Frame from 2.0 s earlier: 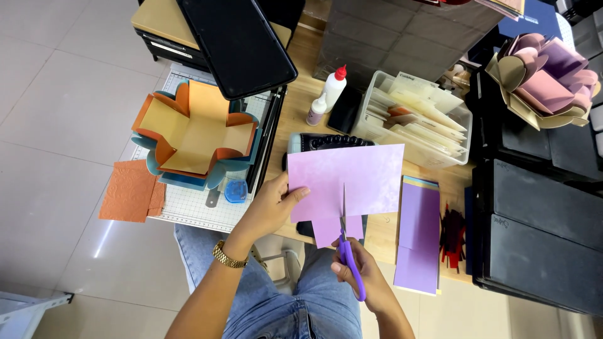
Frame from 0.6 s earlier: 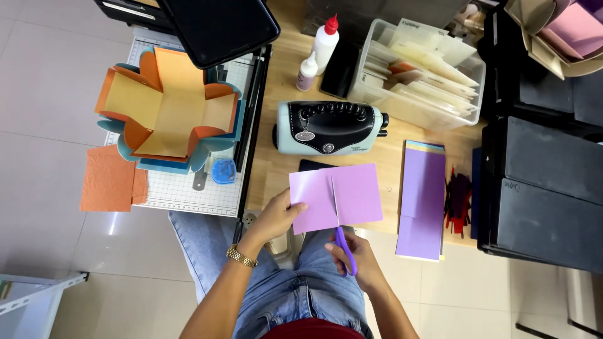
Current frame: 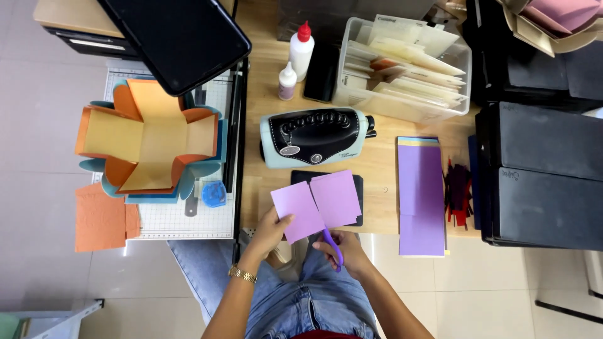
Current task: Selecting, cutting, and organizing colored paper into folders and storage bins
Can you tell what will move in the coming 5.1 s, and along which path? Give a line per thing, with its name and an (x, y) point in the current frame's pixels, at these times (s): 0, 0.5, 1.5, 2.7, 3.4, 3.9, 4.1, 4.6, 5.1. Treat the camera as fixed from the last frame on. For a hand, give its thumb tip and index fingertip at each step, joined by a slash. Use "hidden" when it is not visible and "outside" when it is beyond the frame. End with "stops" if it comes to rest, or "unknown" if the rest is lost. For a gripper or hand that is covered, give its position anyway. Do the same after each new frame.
purple-handled scissors: (327, 234) (556, 197) (534, 212) (534, 212) (534, 212) hidden hidden hidden hidden
lilac paper square: (297, 211) (278, 214) (352, 219) (432, 189) stops
lilac paper square: (336, 198) (338, 195) (338, 195) (318, 214) (308, 218) (235, 246) (245, 232) (222, 217) (200, 209)
stack of lilac paper squares: (320, 201) (320, 201) (320, 201) (319, 188) hidden hidden hidden hidden hidden
blue corner punch: (214, 193) (214, 193) (214, 193) (214, 193) (214, 193) (214, 193) (214, 193) (182, 213) (170, 221)
left hand: (292, 215)/(294, 207) (275, 223)/(275, 217) (300, 238)/(298, 234) (309, 233)/(311, 235) (299, 220)/(293, 205) (233, 246)/(222, 225) (207, 219)/(197, 195) (173, 230)/(162, 218) (144, 232)/(143, 225)
right hand: (313, 244)/(319, 246) (546, 214)/(558, 208) (367, 208)/(366, 214) (384, 212)/(389, 194) (318, 220)/(324, 210) (265, 234)/(260, 222) (270, 225)/(267, 211) (250, 209)/(249, 203) (236, 203)/(242, 181)

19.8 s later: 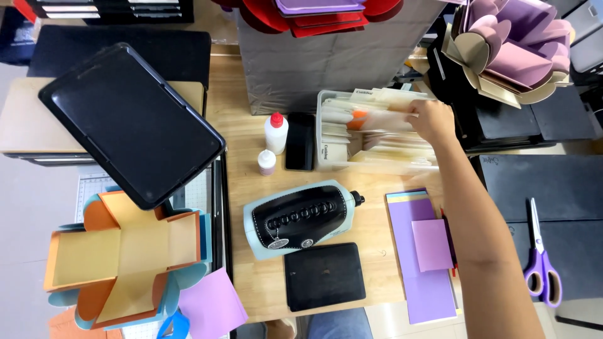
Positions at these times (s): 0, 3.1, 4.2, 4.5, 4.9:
translucent embossing folder: hidden hidden (435, 176) (351, 266) outside
right hand: (409, 118)/(409, 111) (409, 136)/(410, 135) (498, 167)/(485, 157) (413, 271)/(408, 263) outside

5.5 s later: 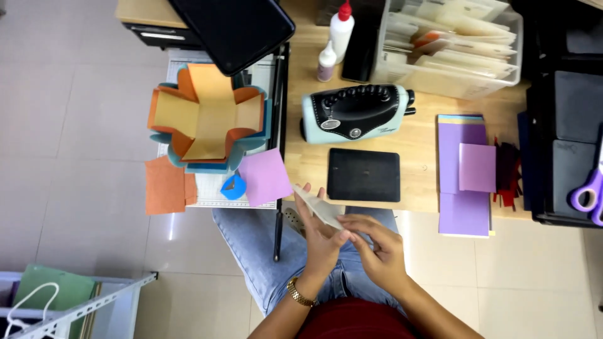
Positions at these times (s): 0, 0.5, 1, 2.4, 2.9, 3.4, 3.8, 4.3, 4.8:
lilac paper square: (265, 177) (265, 177) (265, 177) (265, 177) (260, 174) (266, 168) (270, 167) (276, 190) (271, 200)
translucent embossing folder: (318, 207) (327, 200) (341, 196) (324, 224) (179, 271) (198, 241) (203, 245) (250, 237) (295, 235)
left hand: (345, 228)/(299, 187) (353, 227)/(305, 183) (350, 219)/(318, 184) (298, 209)/(308, 203) (135, 282)/(153, 264) (146, 258)/(171, 236) (149, 261)/(178, 239) (198, 233)/(219, 218) (253, 216)/(265, 205)
right hand: (348, 232)/(341, 226) (357, 226)/(349, 218) (369, 214)/(365, 207) (361, 179)/(361, 163) (277, 182)/(281, 169) (290, 169)/(290, 170) (295, 170)/(293, 169) (305, 196)/(303, 181) (297, 209)/(292, 197)

